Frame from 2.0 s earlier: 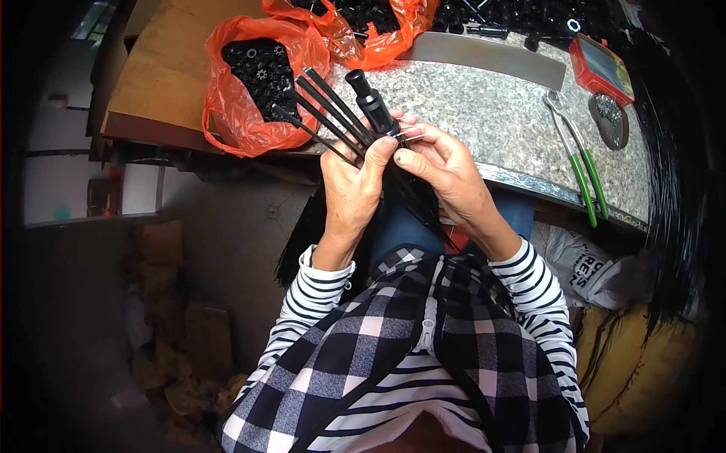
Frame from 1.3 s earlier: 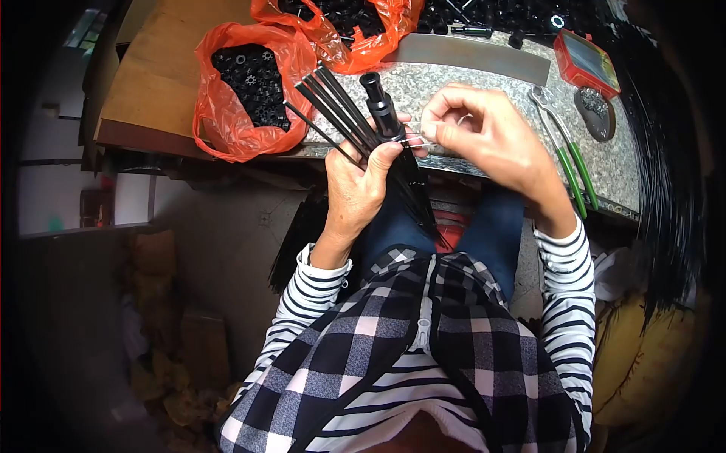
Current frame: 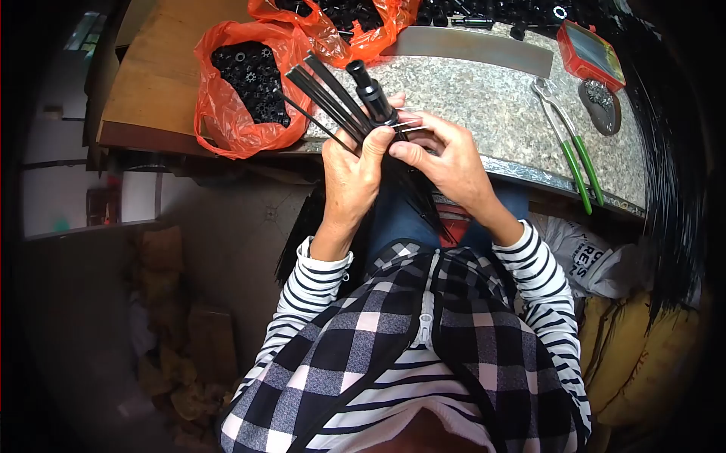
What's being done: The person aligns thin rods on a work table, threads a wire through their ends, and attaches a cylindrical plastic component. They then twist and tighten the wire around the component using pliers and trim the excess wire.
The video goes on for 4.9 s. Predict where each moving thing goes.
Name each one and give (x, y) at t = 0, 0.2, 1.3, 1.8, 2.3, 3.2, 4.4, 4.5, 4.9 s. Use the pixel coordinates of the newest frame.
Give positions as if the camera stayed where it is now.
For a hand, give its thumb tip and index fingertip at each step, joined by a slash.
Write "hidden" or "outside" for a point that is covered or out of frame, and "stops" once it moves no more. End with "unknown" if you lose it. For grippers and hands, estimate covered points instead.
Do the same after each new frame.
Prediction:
bundle of black rods wired to a plastic cylinder: (379, 133) (375, 134) (371, 130) (375, 133) (374, 136) (418, 142) (416, 158) (423, 149) (425, 141)
green-handled pliers: (566, 137) (566, 137) (566, 137) (566, 137) (566, 137) (566, 137) (567, 131) (568, 132) (542, 179)
left hand: (389, 125)/(400, 110) (383, 123)/(396, 111) (380, 120)/(392, 103) (381, 124)/(385, 102) (375, 127)/(393, 113) (426, 142)/(432, 117) (417, 152)/(442, 156) (421, 141)/(441, 152) (417, 129)/(445, 147)
right hand: (392, 156)/(392, 120) (391, 151)/(386, 126) (393, 139)/(393, 131) (389, 144)/(398, 139) (388, 148)/(387, 121) (445, 152)/(444, 140) (561, 151)/(583, 138) (563, 145)/(583, 142) (540, 203)/(542, 204)

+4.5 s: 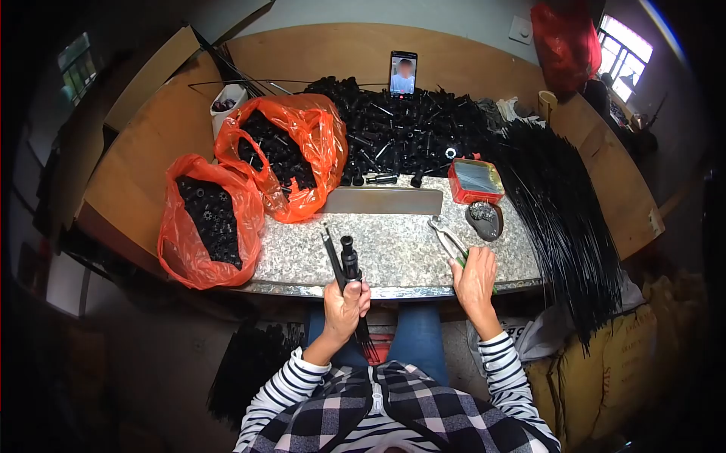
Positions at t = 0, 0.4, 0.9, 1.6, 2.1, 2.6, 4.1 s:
bundle of black rods wired to a plastic cylinder: (352, 288) (353, 282) (345, 275) (346, 281) (345, 283) (343, 287) (326, 282)
green-handled pliers: (457, 250) (439, 291) (416, 308) (417, 296) (413, 293) (413, 317) (392, 311)
left hand: (352, 282)/(364, 288) (348, 275)/(366, 285) (341, 269)/(359, 286) (344, 278)/(372, 269) (346, 277)/(371, 273) (344, 282)/(369, 279) (329, 278)/(355, 273)
right hand: (455, 261)/(470, 253) (441, 307)/(443, 308) (426, 319)/(420, 303) (430, 303)/(417, 287) (442, 297)/(424, 281) (432, 343)/(418, 311) (421, 324)/(422, 321)

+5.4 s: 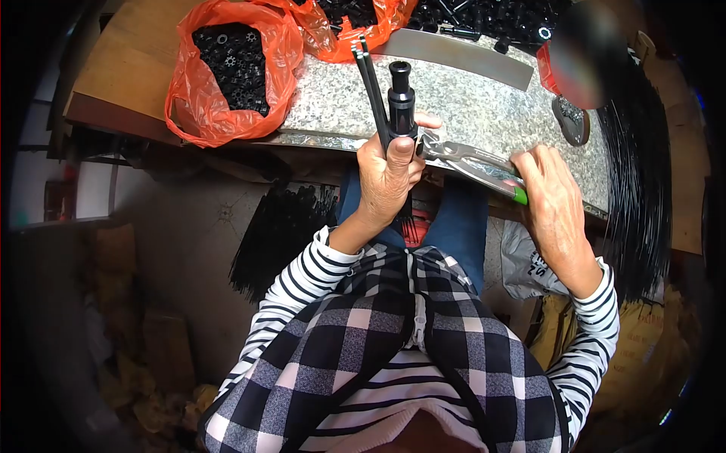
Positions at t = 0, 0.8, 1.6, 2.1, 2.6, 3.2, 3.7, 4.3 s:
bundle of black rods wired to a plastic cylinder: (398, 144) (398, 149) (379, 147) (386, 156) (385, 149) (377, 139) (407, 152) (407, 149)
green-handled pliers: (490, 173) (473, 217) (475, 195) (465, 224) (464, 214) (461, 199) (499, 203) (486, 111)
left hand: (408, 135)/(434, 129) (400, 149)/(436, 145) (382, 143)/(419, 138) (384, 158)/(425, 152) (379, 151)/(420, 144) (368, 135)/(420, 140) (404, 148)/(443, 144) (409, 145)/(422, 154)
right hand: (522, 185)/(518, 159) (495, 235)/(483, 258) (506, 246)/(508, 191) (505, 276)/(474, 265) (477, 257)/(471, 265) (462, 234)/(480, 244) (504, 238)/(522, 246) (457, 161)/(462, 165)

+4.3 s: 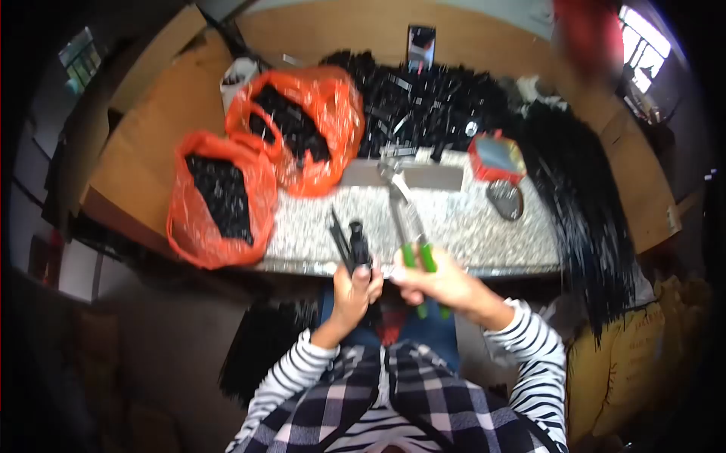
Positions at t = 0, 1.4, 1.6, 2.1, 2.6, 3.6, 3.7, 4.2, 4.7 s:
bundle of black rods wired to a plastic cylinder: (360, 271) (359, 269) (357, 272) (343, 263) (353, 272) (370, 264) (369, 264) (366, 267) (354, 258)
green-handled pliers: (411, 232) (402, 227) (401, 227) (432, 254) (430, 248) (445, 280) (444, 278) (447, 281) (429, 283)
left hand: (358, 269)/(373, 271) (360, 265)/(376, 269) (357, 266)/(373, 270) (335, 258)/(362, 270) (340, 267)/(372, 275) (367, 259)/(392, 253) (368, 260)/(393, 250) (363, 265)/(382, 263) (348, 243)/(377, 247)
right hand: (394, 275)/(400, 276) (379, 274)/(383, 256) (382, 274)/(386, 262) (458, 260)/(445, 235) (440, 239)/(443, 226) (478, 290)/(458, 260) (469, 284)/(457, 255) (466, 300)/(467, 279) (462, 316)/(454, 271)

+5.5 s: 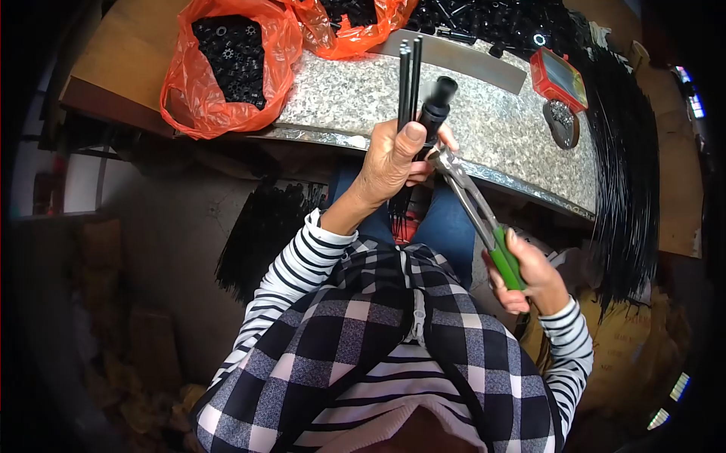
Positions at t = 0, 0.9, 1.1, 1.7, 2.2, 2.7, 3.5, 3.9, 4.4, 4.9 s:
bundle of black rods wired to a plastic cylinder: (413, 142) (427, 140) (432, 139) (432, 140) (437, 140) (436, 132) (442, 136) (444, 142) (450, 146) (432, 135)
green-handled pliers: (479, 215) (489, 198) (495, 184) (482, 188) (506, 182) (490, 179) (572, 97) (564, 98) (550, 125) (511, 127)
left hand: (412, 119)/(448, 146) (431, 123)/(462, 147) (439, 121)/(467, 145) (440, 127)/(465, 142) (447, 125)/(472, 145) (448, 120)/(470, 137) (454, 134)/(462, 128) (460, 131)/(464, 133) (458, 137)/(471, 130) (436, 118)/(458, 115)
right hand: (509, 242)/(486, 272) (500, 228)/(503, 191) (509, 203)/(511, 187) (486, 202)/(490, 181) (520, 193)/(521, 173) (498, 185)/(506, 184) (569, 112)/(579, 108) (566, 112)/(575, 107) (518, 139)/(526, 130) (466, 136)/(472, 128)

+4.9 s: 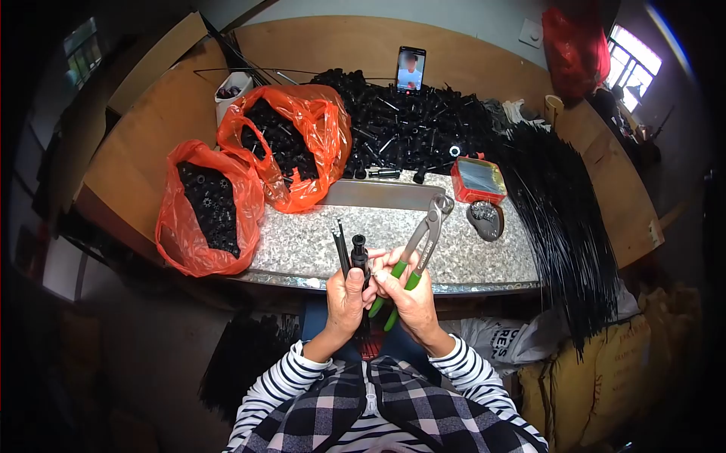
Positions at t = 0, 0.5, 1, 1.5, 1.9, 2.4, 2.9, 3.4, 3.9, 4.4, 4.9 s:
bundle of black rods wired to a plastic cylinder: (357, 276) (356, 281) (327, 272) (332, 275) (332, 273) (331, 276) (343, 294) (336, 279) (345, 288) (352, 298) (255, 316)
green-handled pliers: (415, 255) (412, 264) (412, 280) (408, 280) (411, 273) (404, 291) (416, 305) (404, 300) (418, 314) (421, 325) (456, 260)
left hand: (354, 267)/(378, 254) (351, 271)/(380, 258) (316, 257)/(361, 258) (325, 262)/(365, 269) (326, 262)/(364, 266) (320, 270)/(363, 265) (379, 299)/(365, 279) (367, 282)/(363, 263) (377, 299)/(372, 263) (381, 303)/(375, 281) (243, 292)/(257, 302)
right hand: (382, 272)/(387, 264) (375, 282)/(390, 268) (430, 284)/(433, 277) (426, 280)/(430, 271) (433, 283)/(423, 264) (416, 302)/(417, 286) (412, 323)/(429, 325) (393, 312)/(400, 318) (408, 329)/(420, 339) (408, 338)/(424, 350) (444, 280)/(457, 264)

